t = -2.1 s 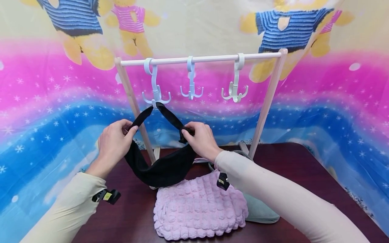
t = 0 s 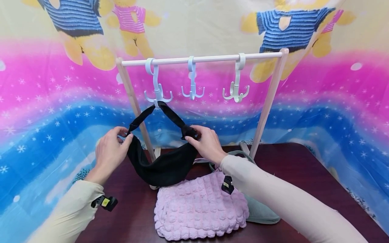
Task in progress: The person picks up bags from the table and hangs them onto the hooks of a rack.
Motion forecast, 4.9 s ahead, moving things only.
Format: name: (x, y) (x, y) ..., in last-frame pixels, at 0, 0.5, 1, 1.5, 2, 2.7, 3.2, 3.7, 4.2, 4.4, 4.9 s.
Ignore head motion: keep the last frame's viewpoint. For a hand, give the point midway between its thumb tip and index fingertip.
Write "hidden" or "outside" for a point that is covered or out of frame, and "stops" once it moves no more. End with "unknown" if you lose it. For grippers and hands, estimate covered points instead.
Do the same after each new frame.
left hand: (131, 133) (131, 134) (131, 138) (131, 144) (132, 148) (133, 156) (132, 157) (132, 159) (134, 162) (135, 163) (136, 166)
right hand: (189, 131) (191, 132) (193, 134) (195, 137) (195, 139) (198, 145) (199, 147) (200, 151) (201, 155) (202, 156) (206, 160)

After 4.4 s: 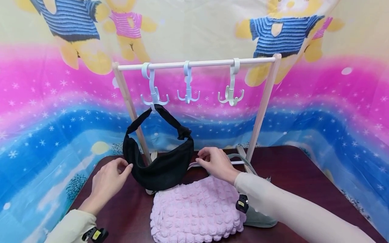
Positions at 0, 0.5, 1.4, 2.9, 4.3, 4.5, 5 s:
left hand: (131, 167) (132, 170) (138, 176) (166, 186) (180, 193) (180, 191) (175, 184)
right hand: (198, 159) (203, 164) (207, 169) (217, 171) stops

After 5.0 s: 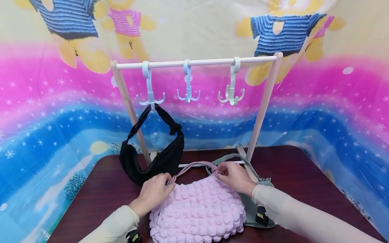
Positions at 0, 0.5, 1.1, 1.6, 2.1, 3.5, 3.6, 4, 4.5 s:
pink puffy handbag: (197, 212) (197, 212) (197, 212) (197, 212) (197, 212) (198, 213) (198, 215) (199, 219) (200, 220)
left hand: (174, 184) (173, 179) (173, 174) (172, 171) (175, 173) (175, 181) (175, 182) (176, 185) (173, 187)
right hand: (218, 174) (219, 171) (218, 171) (216, 170) (216, 168) (217, 173) (218, 175) (221, 182) (225, 185)

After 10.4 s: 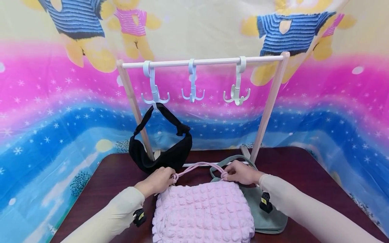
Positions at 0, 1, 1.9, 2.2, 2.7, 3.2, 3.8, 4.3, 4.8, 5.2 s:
pink puffy handbag: (203, 215) (203, 214) (203, 212) (203, 211) (202, 210) (201, 210) (199, 207) (199, 205) (198, 203) (198, 200)
left hand: (176, 181) (176, 179) (175, 174) (175, 174) (173, 172) (172, 170) (171, 167) (169, 164) (167, 162) (166, 158)
right hand: (225, 179) (226, 177) (227, 173) (226, 172) (226, 170) (226, 168) (226, 165) (225, 162) (225, 159) (224, 156)

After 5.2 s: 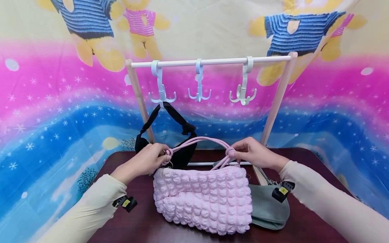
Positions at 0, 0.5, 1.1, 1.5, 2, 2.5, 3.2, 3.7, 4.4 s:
pink puffy handbag: (203, 199) (203, 196) (203, 191) (204, 187) (204, 183) (204, 180) (202, 173) (202, 169) (203, 165)
left hand: (172, 157) (171, 151) (170, 148) (170, 144) (170, 140) (169, 135) (169, 134) (171, 132) (171, 128)
right hand: (229, 155) (230, 150) (230, 142) (230, 138) (231, 134) (231, 130) (232, 126) (234, 123) (235, 118)

